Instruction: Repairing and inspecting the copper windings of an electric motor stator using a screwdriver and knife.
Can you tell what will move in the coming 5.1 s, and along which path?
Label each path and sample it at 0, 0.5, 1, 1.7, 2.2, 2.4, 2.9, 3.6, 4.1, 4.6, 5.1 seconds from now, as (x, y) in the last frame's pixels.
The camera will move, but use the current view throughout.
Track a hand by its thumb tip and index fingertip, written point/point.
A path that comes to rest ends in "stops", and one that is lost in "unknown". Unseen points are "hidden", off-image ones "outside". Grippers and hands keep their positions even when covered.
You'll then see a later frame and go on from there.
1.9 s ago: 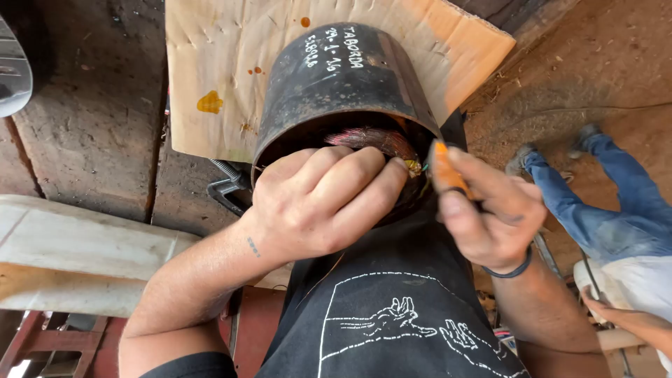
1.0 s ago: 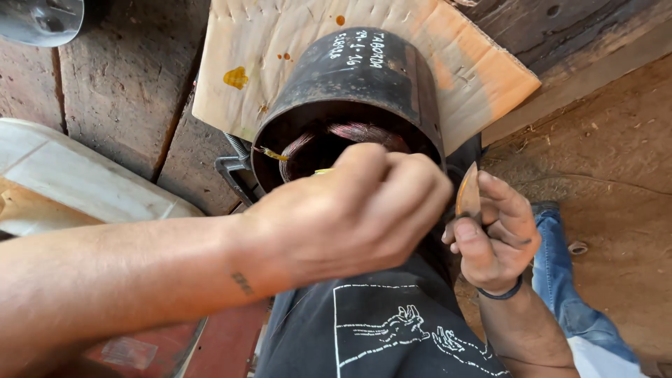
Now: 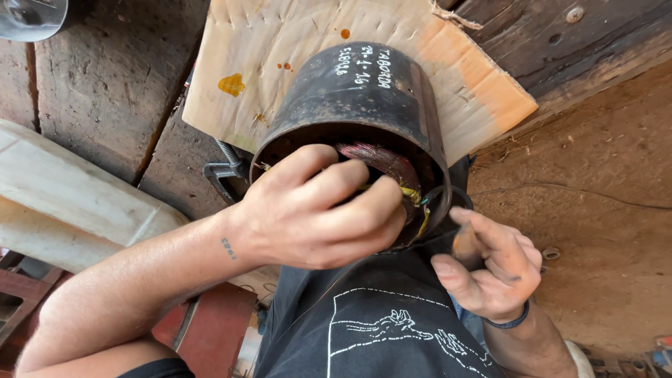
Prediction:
black cylindrical motor stator with copper windings: (353, 136) (353, 136) (353, 136) (353, 136) (353, 136) (353, 136) (353, 136) (374, 119) (355, 114) (356, 126) (359, 131)
short metal knife blade: (466, 246) (482, 256) (519, 309) (497, 212) (499, 208) (509, 209) (555, 212) (561, 228) (548, 203) (620, 261) (596, 209)
black power cord with white plug and yellow leads: (446, 215) outside outside (423, 377) (425, 366) outside (506, 283) (501, 291) (500, 262) (554, 313) (558, 277)
left hand: (394, 221)/(399, 209) (372, 212)/(368, 228) (388, 315)/(380, 311) (355, 290)/(356, 297) (343, 288)/(348, 292) (336, 302)/(329, 295) (406, 282)/(378, 287) (389, 242)/(390, 256) (397, 196)/(400, 202) (410, 216)/(409, 220) (420, 205)/(420, 209)
right hand: (437, 260)/(463, 211) (451, 267)/(473, 233) (490, 302)/(505, 283) (460, 190)/(468, 196) (470, 190)/(483, 197) (481, 197)/(510, 200) (519, 203)/(552, 195) (529, 214)/(549, 208) (523, 192)/(560, 188) (577, 239)/(593, 231) (551, 202)/(553, 207)

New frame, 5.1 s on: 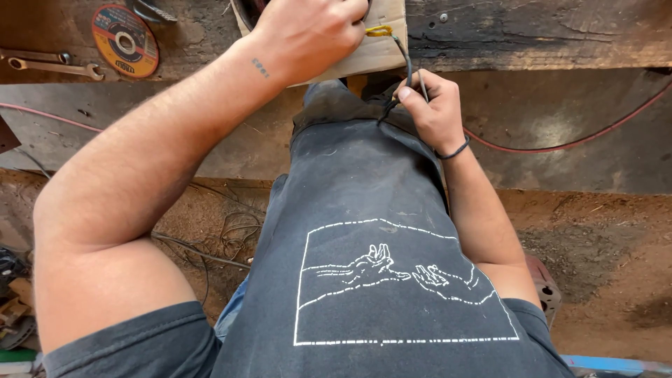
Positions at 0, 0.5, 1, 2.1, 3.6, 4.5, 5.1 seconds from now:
black cylindrical motor stator with copper windings: (304, 13) (320, 14) outside (333, 22) outside outside outside
short metal knife blade: (423, 88) (578, 122) hidden outside stops
black power cord with white plug and yellow leads: (407, 68) (533, 106) hidden outside stops
left hand: (344, 31)/(340, 38) (305, 24)/(286, 16) (370, 20)/(335, 14) outside outside/(336, 1) outside (293, 8)/(296, 37)
right hand: (402, 90)/(400, 99) (550, 112)/(550, 107) (639, 23)/(629, 39) (354, 1)/outside outside/(365, 2) (360, 12)/(362, 11) outside

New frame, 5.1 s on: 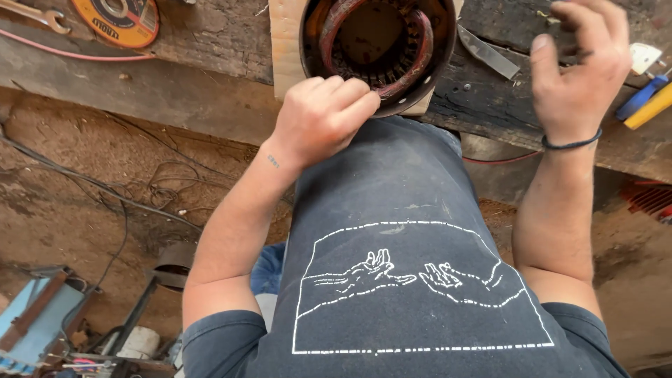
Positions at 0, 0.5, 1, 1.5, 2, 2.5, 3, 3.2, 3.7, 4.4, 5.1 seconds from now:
left hand: (365, 90)/(357, 112) (376, 86)/(370, 73) (398, 55)/(397, 60) (412, 54)/(405, 51) (407, 47)/(400, 56) (398, 59)/(394, 48) (146, 23)/(138, 72) (176, 17)/(178, 14) (265, 38)/(267, 44) (279, 72)/(276, 78) (341, 27)/outside
right hand: (548, 36)/(555, 8) (500, 48)/(500, 29) (493, 57)/(500, 44) (489, 52)/(496, 39) (478, 53)/(481, 39) (483, 56)/(484, 41) (477, 59)/(477, 40) (428, 68)/(430, 66) (421, 74)/(422, 68) (424, 73)/(427, 73) (424, 67)/(429, 70)

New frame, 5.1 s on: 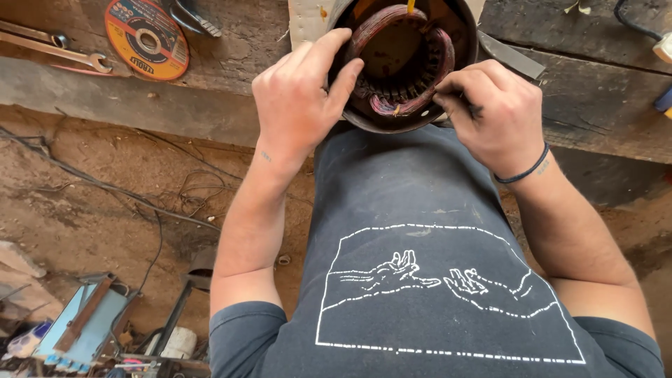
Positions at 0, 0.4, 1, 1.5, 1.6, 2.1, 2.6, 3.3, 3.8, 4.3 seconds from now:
black cylindrical motor stator with copper windings: (401, 57) (398, 58) (393, 61) (396, 65) stops
left hand: (356, 57)/(344, 32) (342, 52)/(347, 34) (332, 66)/(341, 53) (334, 75)/(344, 58) (336, 78)/(343, 58) (333, 83)/(339, 59) (334, 83)/(341, 60) (335, 80)/(345, 59) (334, 81)/(342, 59) (330, 82)/(336, 61)
right hand: (440, 85)/(445, 88) (437, 89)/(442, 93) (437, 94)/(441, 90) (433, 104)/(438, 104) (433, 103)/(441, 97) (436, 97)/(439, 94) (425, 105)/(441, 93) (431, 94)/(442, 97) (449, 99)/(454, 95) (442, 91)/(457, 105)

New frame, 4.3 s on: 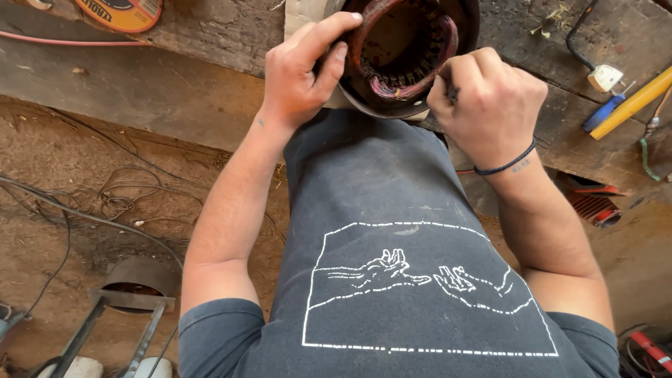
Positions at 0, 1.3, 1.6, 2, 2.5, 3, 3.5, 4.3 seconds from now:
black cylindrical motor stator with copper windings: (404, 44) (427, 27) (422, 30) (413, 29) (426, 29) stops
left hand: (340, 44)/(353, 20) (461, 67)/(449, 66) (453, 69)/(443, 68) (441, 73)/(435, 75) (458, 74)/(444, 68) (446, 80)/(434, 80) (469, 52)/(443, 56) (418, 86)/(426, 77)
right hand: (446, 72)/(460, 86) (458, 126)/(455, 115) (459, 117)/(462, 103) (456, 116)/(457, 100) (443, 121)/(447, 107) (444, 123)/(450, 103) (441, 121)/(445, 106) (477, 87)/(492, 57)

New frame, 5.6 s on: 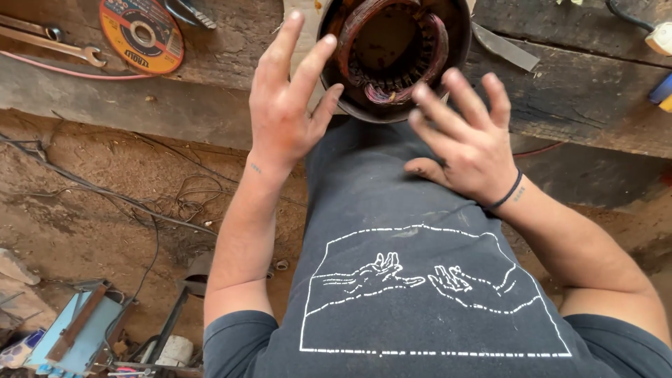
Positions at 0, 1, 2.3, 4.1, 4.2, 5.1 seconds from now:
black cylindrical motor stator with copper windings: (394, 47) (392, 33) outside (384, 28) (377, 7) outside
left hand: (339, 79)/(330, 41) (355, 56)/(346, 9) (340, 49)/(349, 24) (375, 77)/(385, 47) (377, 57)/(392, 37) (379, 51)/(409, 36)
right hand: (404, 171)/(414, 117) (405, 106)/(427, 70) (423, 22)/outside (470, 65)/(460, 75) (449, 38)/(455, 25) outside

